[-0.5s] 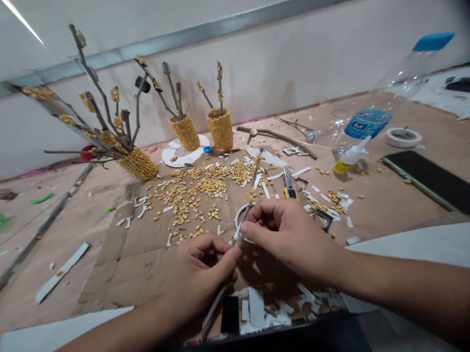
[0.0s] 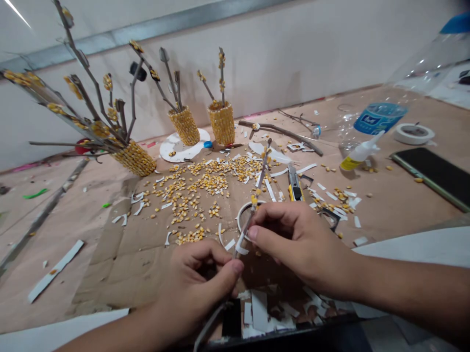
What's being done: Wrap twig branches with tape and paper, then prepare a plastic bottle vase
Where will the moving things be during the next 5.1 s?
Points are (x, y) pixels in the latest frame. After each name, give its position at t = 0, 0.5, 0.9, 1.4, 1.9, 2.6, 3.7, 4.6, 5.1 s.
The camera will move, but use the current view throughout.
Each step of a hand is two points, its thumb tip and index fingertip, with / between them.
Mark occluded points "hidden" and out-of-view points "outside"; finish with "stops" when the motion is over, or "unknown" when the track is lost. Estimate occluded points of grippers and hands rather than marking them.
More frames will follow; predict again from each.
thin twig decorated with corn kernels: (248, 219) (249, 223) (246, 221) (242, 226) (236, 233) (236, 231) (241, 234) (240, 218) (253, 209)
short strip of white tape: (241, 244) (241, 249) (240, 249) (236, 250) (233, 249) (236, 246) (240, 252) (234, 236) (233, 243)
left hand: (241, 263)/(231, 278) (252, 266)/(235, 280) (249, 263)/(235, 279) (246, 259)/(244, 243) (240, 252)/(243, 247) (244, 254)/(240, 235) (251, 258)/(241, 224) (238, 245)/(239, 261) (236, 244)/(233, 257)
right hand: (246, 236)/(249, 244) (245, 238)/(250, 246) (245, 236)/(249, 248) (244, 247)/(249, 256) (238, 245)/(240, 254) (239, 248)/(239, 250) (240, 251)/(246, 264) (242, 227)/(243, 237) (243, 222)/(246, 236)

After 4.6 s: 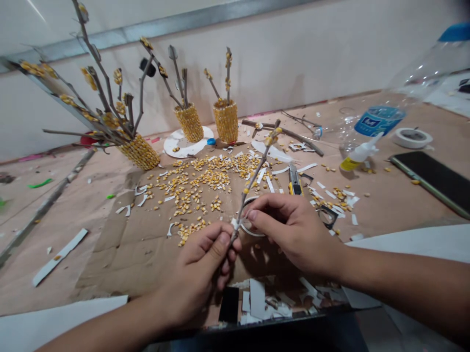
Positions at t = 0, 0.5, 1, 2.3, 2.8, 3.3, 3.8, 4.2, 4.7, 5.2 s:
thin twig decorated with corn kernels: (242, 207) (255, 199) (244, 211) (221, 200) (246, 209) (246, 213) (246, 213) (252, 208) (194, 190) (181, 192)
left hand: (239, 231)/(239, 249) (237, 230)/(234, 245) (227, 232)/(233, 257) (225, 224)/(226, 233) (243, 237)/(243, 255) (240, 238)/(245, 259) (241, 236)/(244, 257) (245, 239)/(245, 257) (200, 199)/(194, 195) (187, 194)/(177, 192)
right hand: (244, 215)/(244, 225) (244, 211)/(247, 224) (252, 202)/(253, 216) (247, 239)/(250, 250) (239, 227)/(244, 235) (243, 223)/(246, 229) (245, 220)/(246, 231) (236, 225)/(249, 234) (270, 179)/(257, 177) (242, 214)/(236, 209)

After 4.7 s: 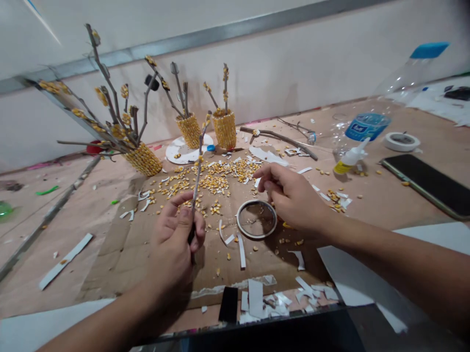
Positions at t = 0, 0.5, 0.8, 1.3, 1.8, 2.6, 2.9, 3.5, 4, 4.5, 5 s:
thin twig decorated with corn kernels: (195, 194) (183, 196) (187, 191) (188, 195) (236, 171) (240, 180) (237, 189) (221, 209) (221, 213) stops
left hand: (200, 202)/(195, 198) (188, 197)/(180, 196) (189, 193)/(183, 190) (207, 216)/(208, 222) (198, 199)/(196, 184) (217, 270)/(217, 283) (223, 263)/(223, 269) (229, 223)/(230, 224) (228, 225)/(227, 224) (229, 221)/(209, 221) (230, 218)/(199, 231)
right hand: (266, 183)/(254, 181) (241, 216)/(235, 212) (236, 225)/(232, 221) (226, 229)/(223, 230) (246, 190)/(245, 200) (256, 190)/(254, 195) (254, 194)/(251, 198) (240, 221)/(240, 235) (240, 224)/(238, 236) (243, 236)/(237, 246) (240, 231)/(243, 248)

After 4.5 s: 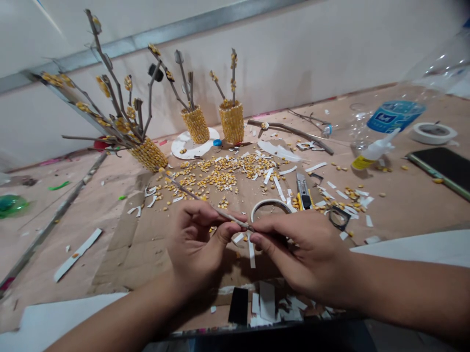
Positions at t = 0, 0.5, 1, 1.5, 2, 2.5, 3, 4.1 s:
thin twig decorated with corn kernels: (228, 216) (230, 215) (249, 188) (248, 200) (248, 198) (247, 200) (233, 216) (236, 221)
left hand: (240, 220)/(219, 221) (242, 218)/(208, 231) (207, 221)/(208, 225) (205, 225)/(211, 230) (206, 227)/(212, 232) (220, 221)/(219, 230) (228, 208)/(224, 214) (236, 208)/(233, 216)
right hand: (255, 237)/(249, 247) (252, 231)/(255, 250) (269, 198)/(270, 211) (259, 212)/(270, 240) (256, 210)/(270, 236) (253, 211)/(267, 234) (232, 235)/(243, 248) (237, 238)/(247, 254)

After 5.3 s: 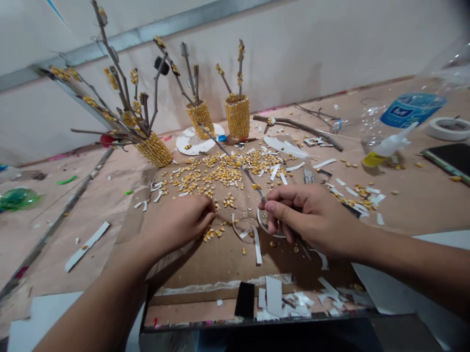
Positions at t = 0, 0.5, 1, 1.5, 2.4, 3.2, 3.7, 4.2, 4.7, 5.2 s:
thin twig decorated with corn kernels: (260, 194) (254, 198) (249, 204) (249, 207) (253, 209) (255, 210) (261, 193) (260, 196) (259, 199) (248, 205)
left hand: (211, 214)/(212, 220) (237, 206)/(236, 212) (250, 210)/(230, 210) (250, 210)/(223, 214) (241, 217)/(222, 240) (241, 213)/(226, 228) (207, 202)/(207, 207) (210, 207)/(213, 210) (222, 194)/(226, 197) (252, 204)/(244, 213)
right hand: (257, 208)/(265, 219) (249, 214)/(260, 222) (246, 222)/(253, 227) (248, 224)/(256, 229) (245, 229)/(260, 230) (250, 225)/(263, 227) (258, 208)/(265, 217) (256, 210)/(265, 221) (253, 211)/(262, 222) (247, 224)/(258, 233)

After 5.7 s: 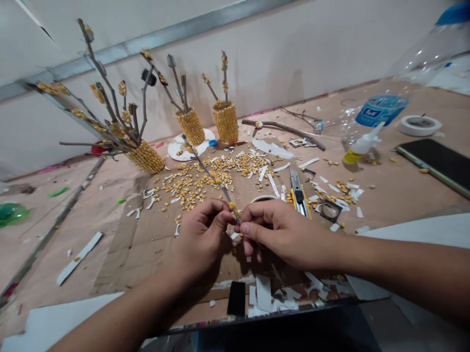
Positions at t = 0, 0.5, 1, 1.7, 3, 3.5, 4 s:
thin twig decorated with corn kernels: (235, 212) (236, 216) (237, 201) (237, 100) (220, 83) stops
left hand: (238, 209)/(232, 221) (236, 213)/(233, 225) (220, 198)/(228, 208) (230, 233)/(237, 240) (219, 216)/(226, 222) (220, 218)/(227, 224) (213, 209)/(222, 204)
right hand: (231, 231)/(244, 242) (238, 232)/(255, 254) (233, 211)/(239, 224) (232, 124)/(235, 139) (216, 109)/(222, 102) (228, 83)/(237, 83) (262, 112)/(267, 105)

